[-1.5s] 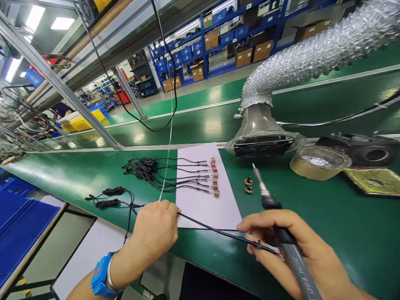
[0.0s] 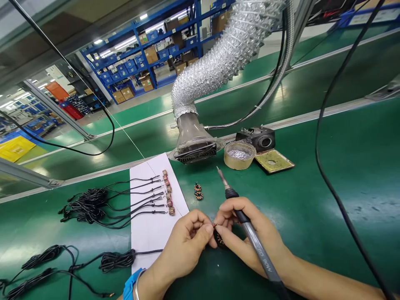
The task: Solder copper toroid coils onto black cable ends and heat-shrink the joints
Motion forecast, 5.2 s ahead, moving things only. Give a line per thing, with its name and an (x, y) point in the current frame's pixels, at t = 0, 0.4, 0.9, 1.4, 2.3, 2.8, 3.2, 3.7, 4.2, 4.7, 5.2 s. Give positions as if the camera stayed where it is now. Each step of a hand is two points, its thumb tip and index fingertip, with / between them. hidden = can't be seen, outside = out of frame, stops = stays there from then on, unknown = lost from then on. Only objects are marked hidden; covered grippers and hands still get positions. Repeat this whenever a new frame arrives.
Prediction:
soldering iron: (249, 229) (244, 239) (246, 239) (247, 245) (247, 249) (248, 250) (249, 252) (249, 252) (247, 246) (242, 259) (249, 253)
thin solder wire: (138, 150) (139, 151) (144, 153) (145, 154) (145, 156) (145, 155) (145, 155) (146, 155) (146, 152) (148, 150) (142, 153)
left hand: (214, 223)/(212, 233) (212, 222)/(211, 229) (211, 230)/(209, 237) (212, 243)/(212, 247) (218, 258)/(211, 259) (216, 254)/(211, 256) (214, 257)/(211, 258) (213, 256)/(211, 257) (209, 256)/(215, 258) (211, 252)/(215, 257) (214, 245)/(214, 249)
right hand: (222, 225)/(222, 213) (222, 230)/(220, 223) (222, 231)/(217, 227) (222, 238)/(215, 236) (224, 251)/(214, 241) (225, 249)/(216, 241) (225, 252)/(216, 244) (226, 248)/(218, 244) (225, 242)/(216, 234) (225, 243)/(210, 240) (227, 240)/(217, 241)

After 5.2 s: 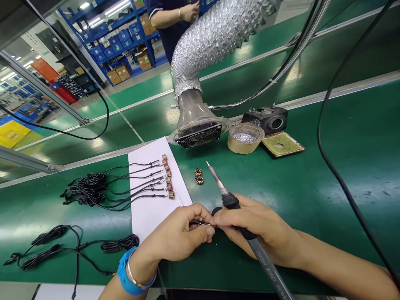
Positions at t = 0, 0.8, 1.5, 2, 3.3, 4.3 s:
soldering iron: (250, 236) (245, 233) (328, 257) (318, 256) (302, 284) (304, 285)
thin solder wire: (138, 136) (138, 145) (144, 148) (147, 149) stops
left hand: (213, 227)/(212, 230) (212, 220)/(211, 225) (213, 215)/(211, 218) (214, 217)/(213, 220) stops
right hand: (227, 223)/(217, 225) (227, 219)/(216, 216) (275, 236)/(264, 220) (267, 236)/(258, 225) (267, 261)/(250, 247) (269, 261)/(252, 246)

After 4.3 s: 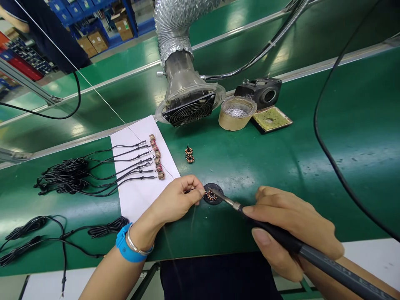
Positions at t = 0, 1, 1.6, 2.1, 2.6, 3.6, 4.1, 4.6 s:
soldering iron: (294, 245) (239, 210) (238, 210) (237, 212) (239, 215) (322, 243) (318, 247) (311, 253)
thin solder wire: (128, 127) (127, 127) (124, 130) (124, 128) (126, 128) (129, 138) stops
left hand: (205, 192)/(203, 196) (206, 195)/(204, 206) (206, 195)/(204, 203) (207, 195)/(204, 204) (206, 198)/(203, 208) (207, 195)/(203, 204) stops
right hand: (258, 227)/(244, 215) (218, 198)/(208, 195) (218, 199)/(207, 195) (217, 200)/(204, 194) (221, 203)/(208, 200) (269, 223)/(266, 200) (271, 231)/(260, 216) (268, 235)/(254, 224)

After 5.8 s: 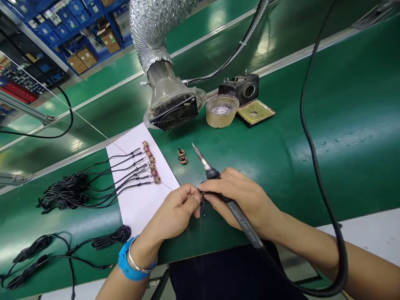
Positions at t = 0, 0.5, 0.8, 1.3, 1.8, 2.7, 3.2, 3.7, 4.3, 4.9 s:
soldering iron: (233, 206) (231, 211) (232, 211) (229, 216) (302, 204) (300, 204) (301, 213) (309, 214) (318, 195) (260, 175)
bundled black cable: (112, 238) (111, 238) (112, 238) (112, 238) (116, 238) (121, 234) (121, 233) (121, 234) (115, 236) (116, 235)
thin solder wire: (119, 147) (118, 145) (118, 144) (119, 145) (122, 148) (124, 153) (125, 153) (124, 152) (121, 148) (121, 145)
left hand: (201, 193)/(199, 208) (202, 194)/(202, 209) (201, 192)/(201, 203) (207, 195)/(203, 205) (205, 185)/(203, 194) (205, 185)/(204, 194) (207, 186)/(204, 195) (206, 186)/(204, 196) (205, 186)/(204, 196) (209, 201)/(201, 186)
right hand: (211, 194)/(202, 192) (211, 196)/(200, 196) (212, 197)/(203, 192) (213, 203)/(201, 201) (259, 196)/(250, 177) (261, 200)/(251, 191) (264, 206)/(248, 197) (271, 209)/(254, 197) (274, 187)/(262, 173) (236, 167)/(226, 161)

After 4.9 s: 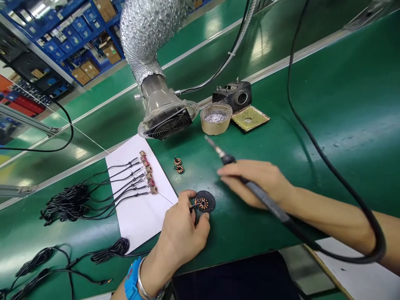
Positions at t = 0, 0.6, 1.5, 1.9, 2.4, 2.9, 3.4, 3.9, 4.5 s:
soldering iron: (253, 187) (232, 201) (224, 185) (223, 190) (224, 198) (224, 201) (222, 191) (229, 194) (230, 196)
bundled black cable: (111, 252) (109, 251) (100, 258) (101, 255) stops
copper toroid coil: (203, 203) (208, 202) (212, 192) hidden hidden hidden (209, 200) (215, 197) (219, 200)
thin solder wire: (117, 159) (115, 160) (103, 128) (107, 133) (110, 132) (114, 128) (107, 134) stops
left hand: (205, 213)/(198, 197) (202, 212)/(199, 197) (189, 203)/(193, 204) (191, 205)/(195, 206) (194, 211)/(200, 211) (196, 213)/(201, 212) (190, 209)/(193, 209) (191, 208)/(194, 207) (194, 209)/(197, 208)
right hand: (230, 179)/(219, 173) (215, 205)/(206, 196) (204, 198)/(195, 185) (210, 202)/(200, 194) (207, 203)/(193, 199) (208, 206)/(191, 203) (207, 210)/(191, 193) (205, 205)/(194, 192) (207, 206)/(193, 194)

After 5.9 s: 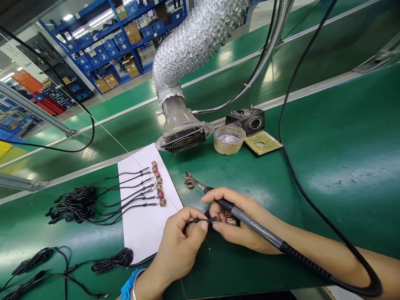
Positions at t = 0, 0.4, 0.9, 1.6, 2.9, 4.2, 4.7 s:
soldering iron: (241, 215) (241, 217) (249, 215) (248, 225) (236, 207) (240, 210) (247, 225)
bundled black cable: (112, 262) (113, 262) (112, 262) (111, 262) (103, 268) (106, 264) (105, 266)
copper toroid coil: (231, 219) (230, 220) (231, 215) (226, 218) (214, 217) (218, 220) (224, 220)
right hand: (217, 225)/(203, 203) (222, 230)/(203, 205) (221, 220)/(211, 205) (223, 223)/(210, 211) (219, 223)/(214, 199) (220, 233)/(210, 200) (220, 221)/(214, 216)

